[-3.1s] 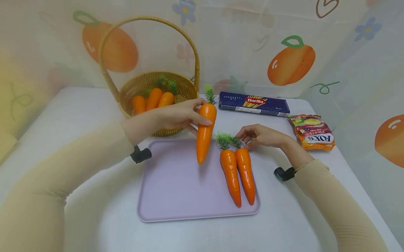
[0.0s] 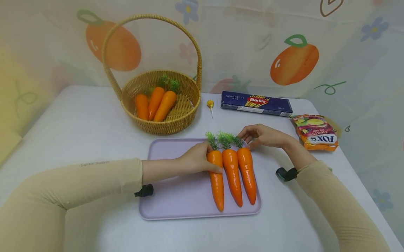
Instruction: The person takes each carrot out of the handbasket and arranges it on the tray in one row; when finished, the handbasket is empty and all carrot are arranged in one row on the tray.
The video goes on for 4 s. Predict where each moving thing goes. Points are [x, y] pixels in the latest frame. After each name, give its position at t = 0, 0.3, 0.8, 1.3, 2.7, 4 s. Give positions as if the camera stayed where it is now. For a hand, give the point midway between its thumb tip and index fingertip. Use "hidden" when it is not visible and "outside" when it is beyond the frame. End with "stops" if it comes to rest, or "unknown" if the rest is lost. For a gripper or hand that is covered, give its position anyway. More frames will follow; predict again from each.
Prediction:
left hand: [213, 163] [213, 163] [212, 159] [212, 154] [201, 111] [167, 58]

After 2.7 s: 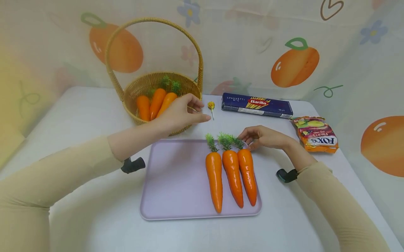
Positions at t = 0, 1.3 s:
left hand: [202, 113] [169, 60]

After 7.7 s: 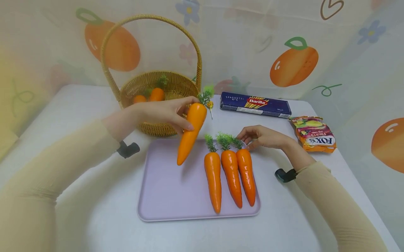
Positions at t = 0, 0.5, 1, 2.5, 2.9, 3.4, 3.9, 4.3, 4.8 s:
orange carrot with green top: [191, 133] [196, 156] [195, 171] [197, 180] stops
left hand: [195, 118] [199, 141] [197, 155] [192, 163] [191, 159] [190, 153] [189, 132] [183, 107] [170, 77]

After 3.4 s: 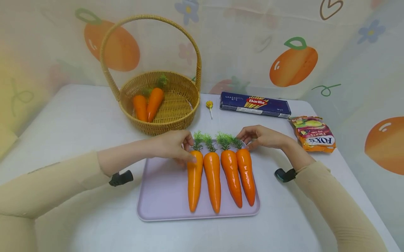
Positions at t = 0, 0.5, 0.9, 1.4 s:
left hand: [190, 153] [189, 132] [182, 107] [170, 77]

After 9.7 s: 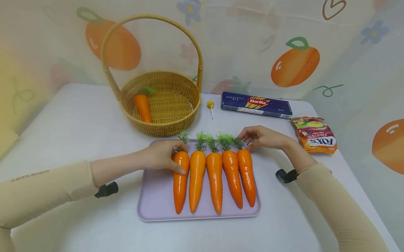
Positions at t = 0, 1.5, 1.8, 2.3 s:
left hand: [183, 163] [180, 144] [176, 125] [162, 91]

